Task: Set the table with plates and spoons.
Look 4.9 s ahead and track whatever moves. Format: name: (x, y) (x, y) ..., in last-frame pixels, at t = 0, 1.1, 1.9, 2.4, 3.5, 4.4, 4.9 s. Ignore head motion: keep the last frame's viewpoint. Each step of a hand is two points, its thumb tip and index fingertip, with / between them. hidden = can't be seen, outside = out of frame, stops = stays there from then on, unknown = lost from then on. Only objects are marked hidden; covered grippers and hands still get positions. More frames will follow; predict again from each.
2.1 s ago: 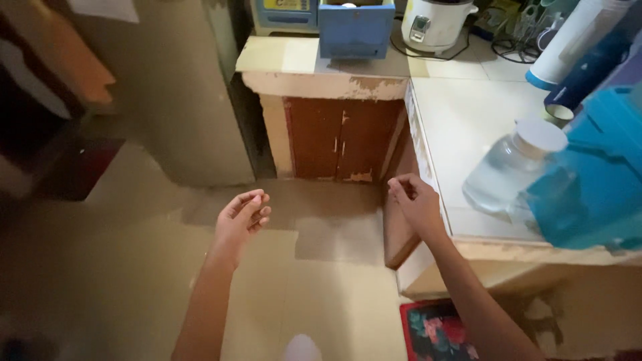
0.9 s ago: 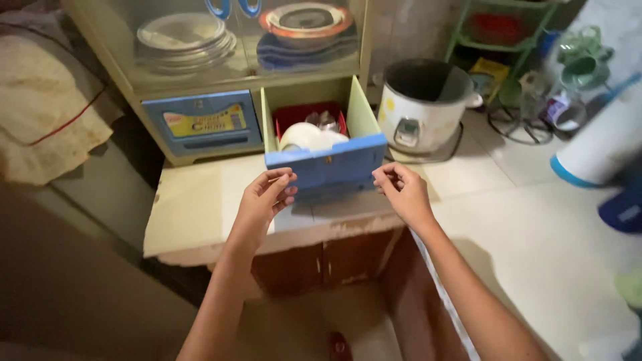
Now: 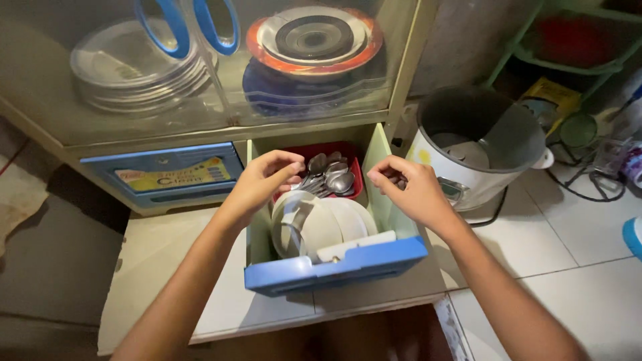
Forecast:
metal spoon: hidden hidden hidden (332, 189) (460, 220) outside hidden
left hand: (296, 165)/(300, 160) (313, 209)/(314, 205) (310, 202)/(307, 199) (317, 201)/(319, 205) (450, 258)/(451, 250) outside unknown
right hand: (373, 177)/(375, 177) (354, 190)/(358, 185) (358, 185)/(360, 183) (381, 191)/(380, 186) (468, 246)/(455, 238) outside unknown

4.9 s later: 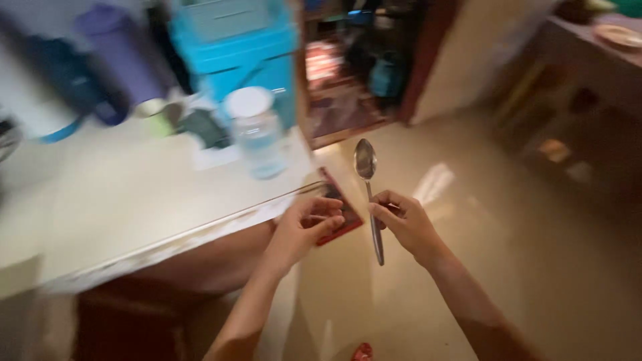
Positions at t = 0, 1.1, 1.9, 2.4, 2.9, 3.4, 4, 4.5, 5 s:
metal spoon: (370, 199) outside outside outside outside outside outside outside outside
left hand: (339, 220)/(338, 208) (587, 128)/(587, 128) outside outside outside outside outside outside outside
right hand: (372, 206)/(370, 211) outside outside outside outside outside outside outside outside

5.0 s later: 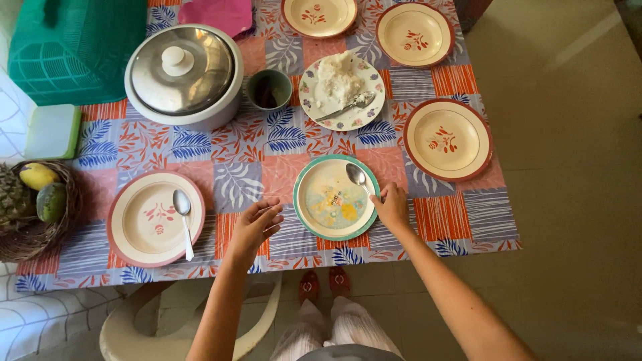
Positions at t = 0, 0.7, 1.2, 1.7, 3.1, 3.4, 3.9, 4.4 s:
metal spoon: (367, 191) (374, 212) (374, 212) (374, 212) hidden hidden hidden hidden
left hand: (274, 209)/(277, 203) (224, 223)/(226, 210) (92, 343)/(93, 324) outside unknown
right hand: (371, 196)/(384, 193) (373, 176)/(380, 177) (315, 200)/(320, 194) (143, 354)/(147, 336) unknown

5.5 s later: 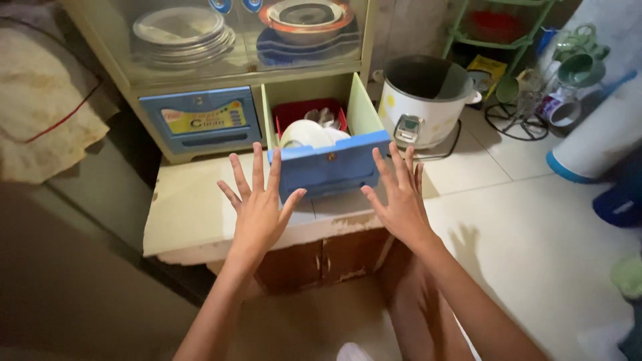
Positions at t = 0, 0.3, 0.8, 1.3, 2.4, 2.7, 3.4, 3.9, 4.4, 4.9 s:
metal spoon: hidden hidden hidden hidden hidden hidden hidden (303, 105) (295, 88) (317, 77)
left hand: (304, 192)/(275, 151) (307, 151)/(288, 115) (309, 118)/(303, 94) (306, 123)/(304, 118) (310, 144)/(310, 138) (310, 138)/(310, 138) (304, 139)/(305, 143) (296, 106)/(296, 109) (284, 94)/(284, 99) (305, 84)/(304, 91)
right hand: (363, 190)/(376, 150) (361, 148)/(364, 120) (347, 97)/(343, 83) (336, 84)/(334, 79) (330, 90)/(327, 87) (329, 90)/(326, 86) (329, 92)/(326, 88) (328, 91)/(326, 88) (336, 84)/(335, 81) (386, 89)/(384, 85)

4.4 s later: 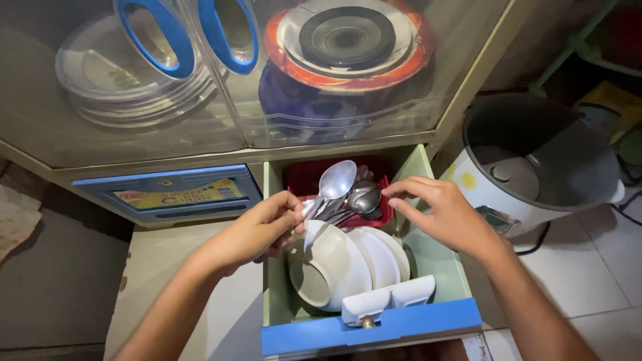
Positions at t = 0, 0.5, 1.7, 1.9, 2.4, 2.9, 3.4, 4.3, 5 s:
metal spoon: (319, 203) (361, 210) outside hidden hidden hidden hidden hidden hidden
left hand: (300, 217)/(299, 221) (338, 226)/(334, 234) outside unknown
right hand: (391, 205)/(388, 193) (488, 250)/(484, 233) unknown

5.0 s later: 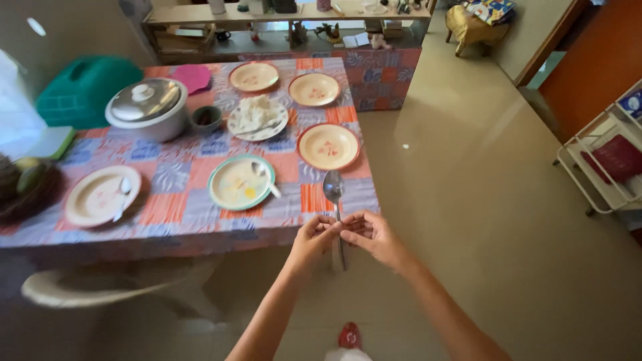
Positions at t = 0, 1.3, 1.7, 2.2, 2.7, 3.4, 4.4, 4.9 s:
metal spoon: (337, 215) (341, 97) (325, 108) (314, 109) (316, 98) (321, 88) (321, 88) hidden
left hand: (336, 225)/(336, 227) (306, 124)/(305, 126) (297, 134)/(294, 138) (305, 143)/(302, 148) (307, 146)/(303, 149) (297, 144)/(293, 148) (304, 201)/(298, 205) (350, 322)/(343, 325)
right hand: (346, 235)/(346, 223) (347, 112)/(342, 110) (328, 120)/(323, 119) (316, 120)/(311, 120) (318, 110)/(315, 109) (310, 91)/(308, 91) (292, 115)/(287, 113) (277, 203)/(270, 204)

